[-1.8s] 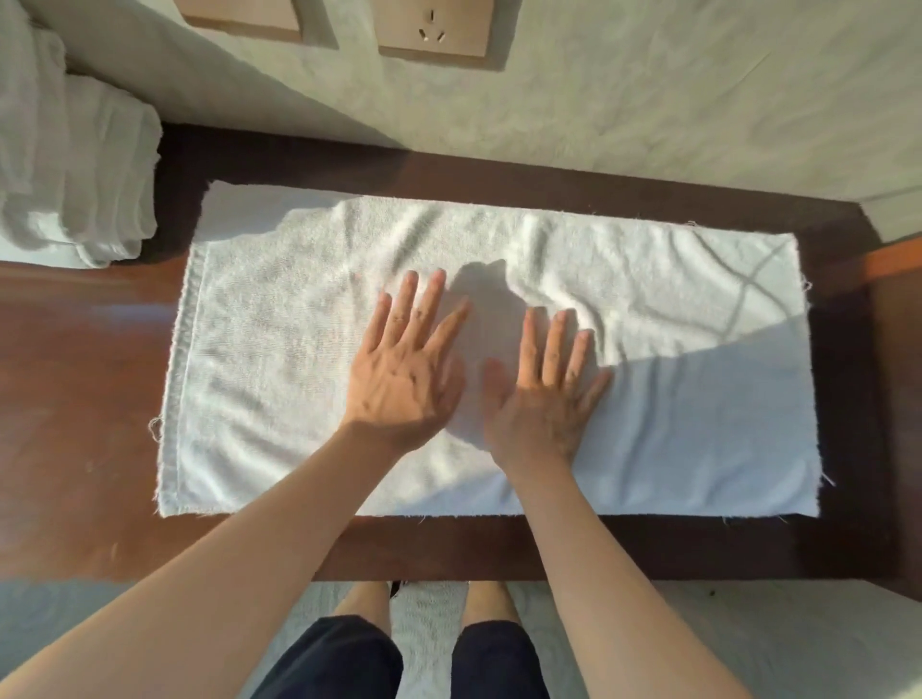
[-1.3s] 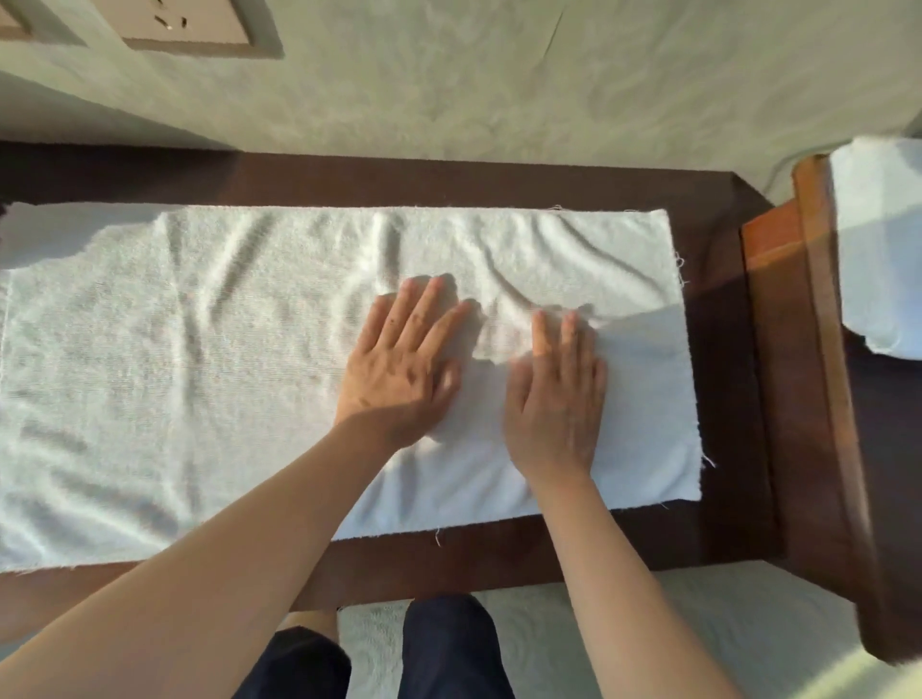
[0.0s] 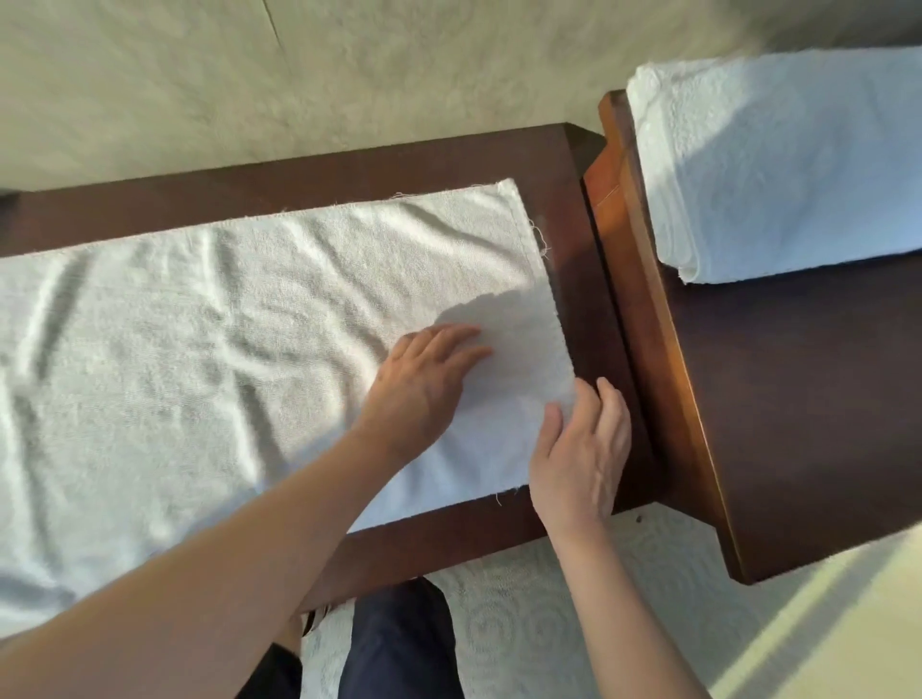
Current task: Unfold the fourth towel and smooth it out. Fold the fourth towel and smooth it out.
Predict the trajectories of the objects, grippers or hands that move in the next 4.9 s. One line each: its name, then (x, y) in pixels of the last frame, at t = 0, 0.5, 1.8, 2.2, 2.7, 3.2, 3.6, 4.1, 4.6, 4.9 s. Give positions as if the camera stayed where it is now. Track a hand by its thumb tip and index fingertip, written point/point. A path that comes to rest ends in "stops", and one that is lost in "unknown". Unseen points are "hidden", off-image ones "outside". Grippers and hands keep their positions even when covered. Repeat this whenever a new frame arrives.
white towel with frayed edges: (267, 382) (257, 346) (173, 410) (149, 406) (168, 443) (161, 459) (144, 447) (147, 432) (126, 426) (54, 436)
left hand: (456, 369)/(483, 348) (535, 242)/(480, 201) outside outside outside outside outside outside outside outside
right hand: (558, 406)/(584, 386) (449, 411)/(444, 399) outside outside (103, 392)/(121, 366) (212, 299)/(199, 275) (149, 248)/(157, 246) (177, 249)/(196, 243) (202, 253)/(189, 244) (167, 250)/(162, 238)

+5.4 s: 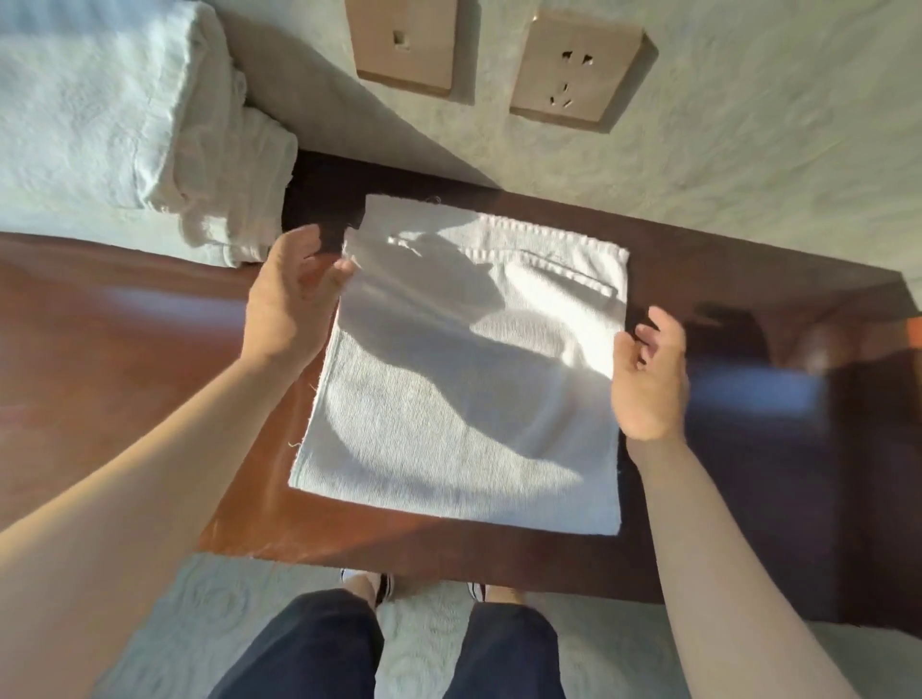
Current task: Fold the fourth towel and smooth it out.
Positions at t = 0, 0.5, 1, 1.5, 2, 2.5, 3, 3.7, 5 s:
white towel with frayed edges: (468, 368) (471, 372) (473, 440) (468, 433) (465, 428) (470, 395) stops
left hand: (350, 260)/(321, 235) (324, 490)/(307, 460) (298, 528)/(284, 529) (315, 516)/(296, 493) (327, 281)/(313, 292) (344, 218)/(336, 211) (443, 377)/(434, 324) (422, 432)/(407, 363) (416, 431)/(376, 356)
right hand: (623, 337)/(651, 312) (594, 499)/(610, 498) (627, 542)/(647, 522) (614, 524)/(627, 501) (608, 332)/(622, 338) (667, 287)/(676, 264) (503, 373)/(518, 327) (472, 306)/(499, 259) (472, 449)/(497, 393)

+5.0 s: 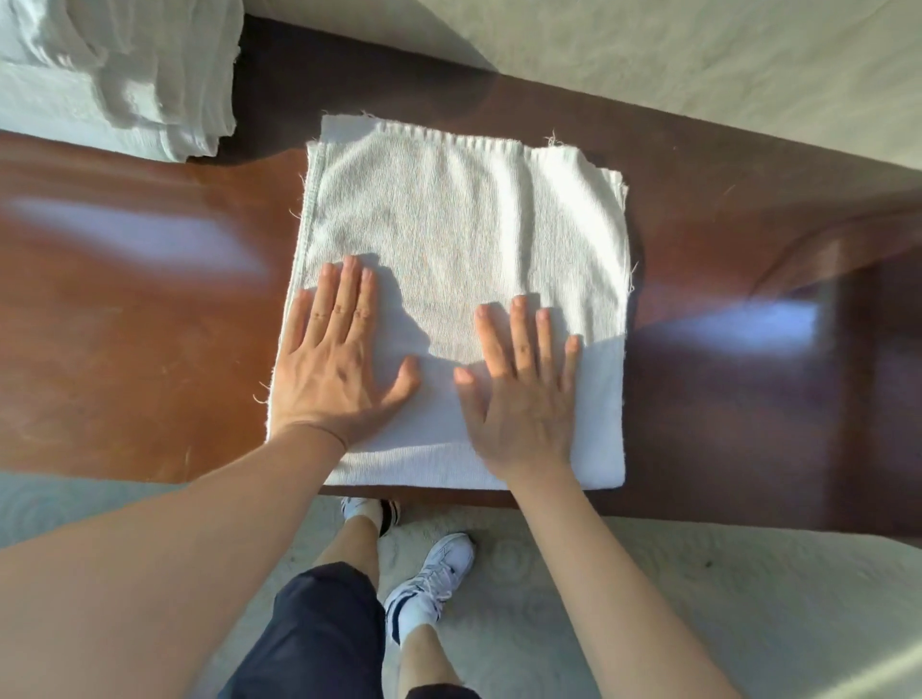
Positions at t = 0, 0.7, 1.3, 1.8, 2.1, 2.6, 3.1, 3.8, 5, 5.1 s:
white towel with frayed edges: (458, 310) (458, 310) (458, 310) (458, 310) (458, 310) (467, 300) (483, 228) (485, 228) (114, 105) outside
left hand: (406, 351)/(357, 268) (407, 354)/(358, 270) (408, 353)/(359, 268) (408, 261)/(377, 206) (388, 238)/(380, 176) (339, 449)/(337, 426) (367, 150)/(350, 163) (444, 228)/(435, 162) outside outside
right hand: (468, 369)/(494, 309) (522, 214)/(561, 163) (463, 314)/(496, 256) (441, 370)/(468, 311) (441, 371)/(466, 311) (517, 482)/(513, 424) (591, 212)/(618, 238) (531, 226)/(538, 183) outside outside

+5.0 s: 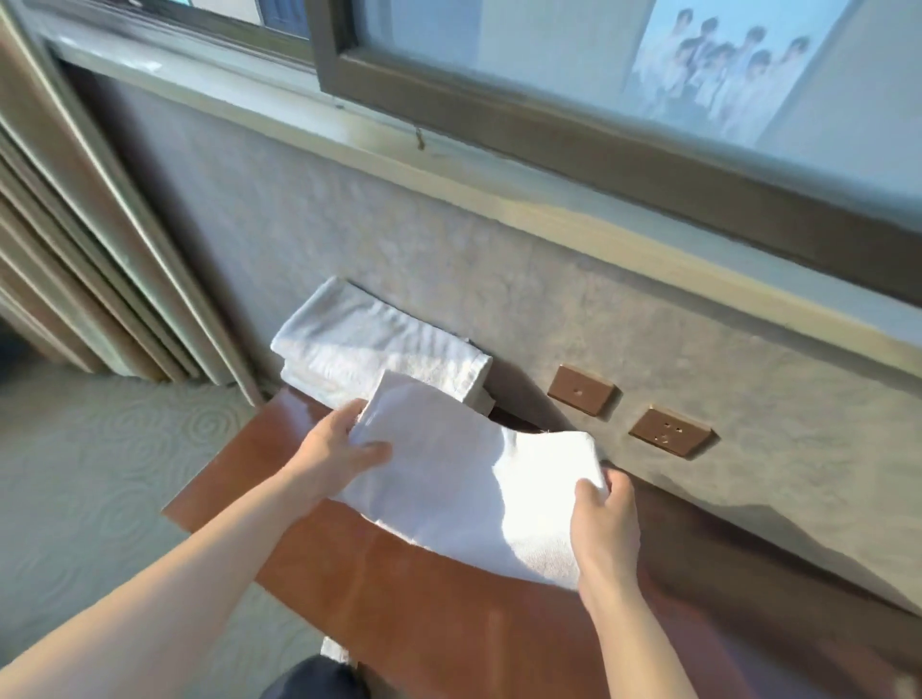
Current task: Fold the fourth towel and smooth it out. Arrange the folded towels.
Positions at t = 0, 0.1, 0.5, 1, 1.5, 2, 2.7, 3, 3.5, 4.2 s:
white towel with frayed edges: (468, 483) (443, 431) (379, 331) (400, 354) stops
left hand: (392, 456)/(386, 424) (365, 406)/(357, 374) (326, 298)/(319, 280) (388, 350)/(397, 322) (393, 346)/(402, 321) (333, 314)/(338, 284) outside/(826, 693) outside outside outside
right hand: (593, 482)/(604, 469) (566, 436)/(583, 424) (474, 352)/(510, 343) (402, 364)/(429, 335) (407, 361)/(430, 335) (418, 355)/(461, 354) outside outside outside outside

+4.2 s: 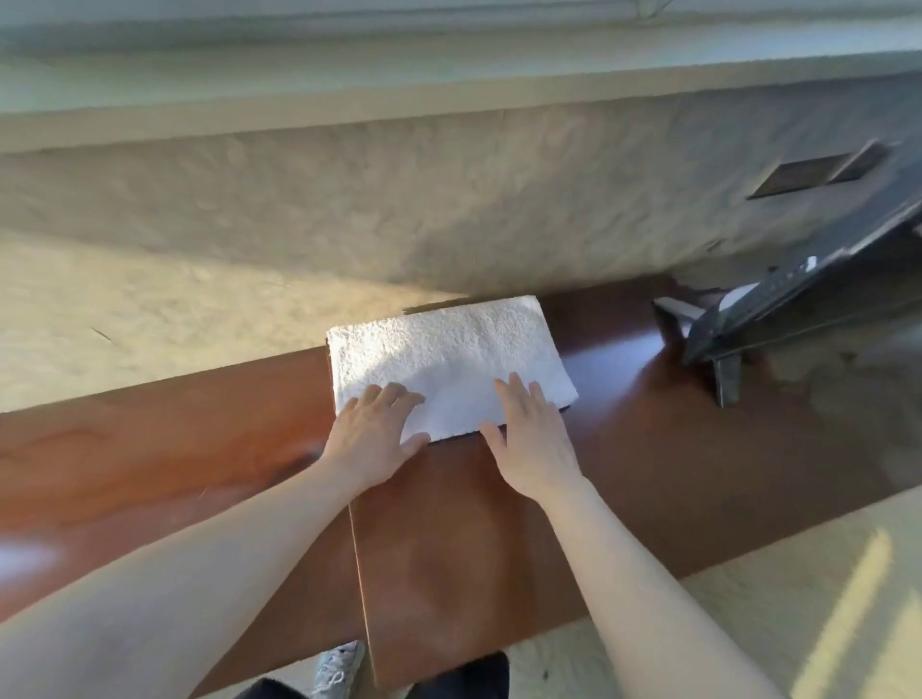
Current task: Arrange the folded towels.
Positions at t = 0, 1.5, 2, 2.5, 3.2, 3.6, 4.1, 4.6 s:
fluffy white folded towel: (447, 368) outside outside outside outside outside outside outside
left hand: (429, 434)/(422, 394) outside outside outside outside outside outside outside
right hand: (486, 418)/(500, 377) outside outside outside outside outside outside outside

